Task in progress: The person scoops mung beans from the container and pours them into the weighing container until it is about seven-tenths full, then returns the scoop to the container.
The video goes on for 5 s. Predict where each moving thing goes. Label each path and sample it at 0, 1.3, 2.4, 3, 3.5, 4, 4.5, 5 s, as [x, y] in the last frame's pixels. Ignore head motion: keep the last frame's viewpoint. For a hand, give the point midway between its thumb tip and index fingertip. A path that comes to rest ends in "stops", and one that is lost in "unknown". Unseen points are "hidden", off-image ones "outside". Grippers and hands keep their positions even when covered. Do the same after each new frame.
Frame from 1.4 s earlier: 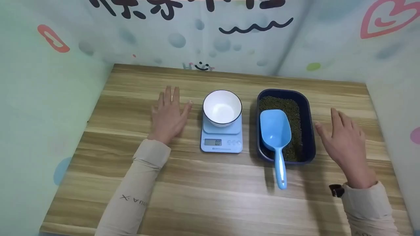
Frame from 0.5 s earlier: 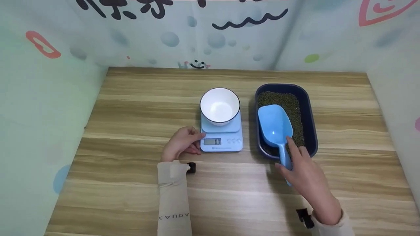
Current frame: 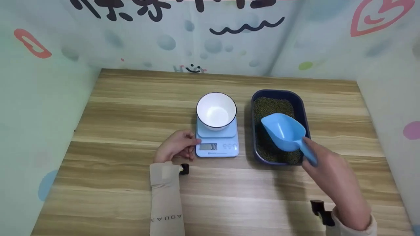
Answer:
light blue plastic scoop: [288, 135] [283, 132] [280, 126] [281, 123] [286, 126] [294, 124] [298, 119] [302, 116]
right hand: [305, 144] [293, 131] [289, 131] [290, 127] [297, 129] [307, 131] [313, 128] [317, 126]

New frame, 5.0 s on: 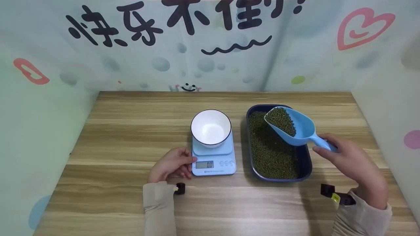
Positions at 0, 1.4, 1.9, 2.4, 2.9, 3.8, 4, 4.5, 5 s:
light blue plastic scoop: [297, 129] [263, 118] [247, 118] [239, 124] stops
right hand: [313, 139] [283, 132] [266, 130] [258, 134] [255, 134] stops

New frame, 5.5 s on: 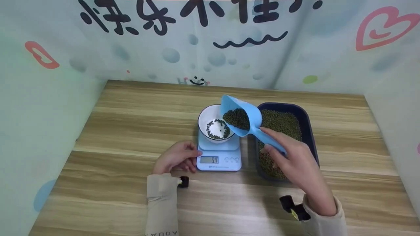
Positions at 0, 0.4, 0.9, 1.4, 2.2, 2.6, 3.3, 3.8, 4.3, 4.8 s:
light blue plastic scoop: [247, 120] [245, 120] [243, 120] [242, 120] [241, 119] [240, 119] [239, 118] [239, 116] [249, 110] [296, 113]
right hand: [263, 133] [259, 134] [256, 136] [255, 135] [255, 136] [254, 136] [254, 136] [254, 135] [267, 131] [319, 132]

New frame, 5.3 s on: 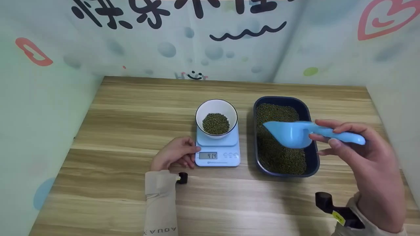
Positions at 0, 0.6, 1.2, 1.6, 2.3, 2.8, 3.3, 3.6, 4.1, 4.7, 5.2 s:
light blue plastic scoop: [299, 134] [308, 153] [300, 154] [304, 159] [295, 151] [292, 146] [292, 146] [295, 146] [298, 147] [298, 150] [301, 144]
right hand: [332, 133] [340, 118] [311, 116] [317, 139] [309, 160] [310, 159] [312, 159] [312, 161] [308, 168] [308, 175] [314, 173]

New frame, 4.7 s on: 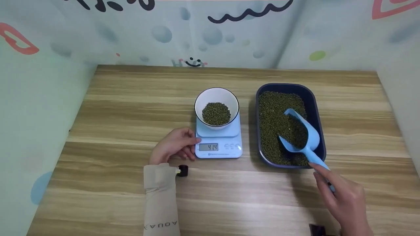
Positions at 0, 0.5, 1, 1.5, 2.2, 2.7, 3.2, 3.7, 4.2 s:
light blue plastic scoop: [303, 140] [307, 135] [304, 133] [303, 129] [306, 121] [294, 100] [297, 82] [274, 83] [262, 92]
right hand: [313, 166] [320, 165] [331, 154] [335, 155] [336, 154] [335, 131] [346, 113] [328, 102] [309, 105]

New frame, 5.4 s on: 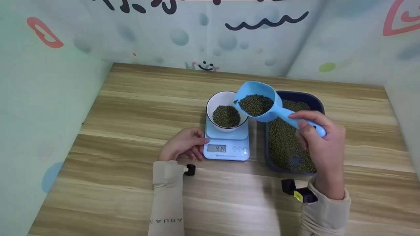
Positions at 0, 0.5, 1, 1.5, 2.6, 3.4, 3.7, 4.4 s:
light blue plastic scoop: [266, 106] [263, 107] [263, 108] [262, 108] [261, 109] [257, 109] stops
right hand: [297, 114] [291, 116] [290, 117] [289, 119] [285, 121] [278, 122] stops

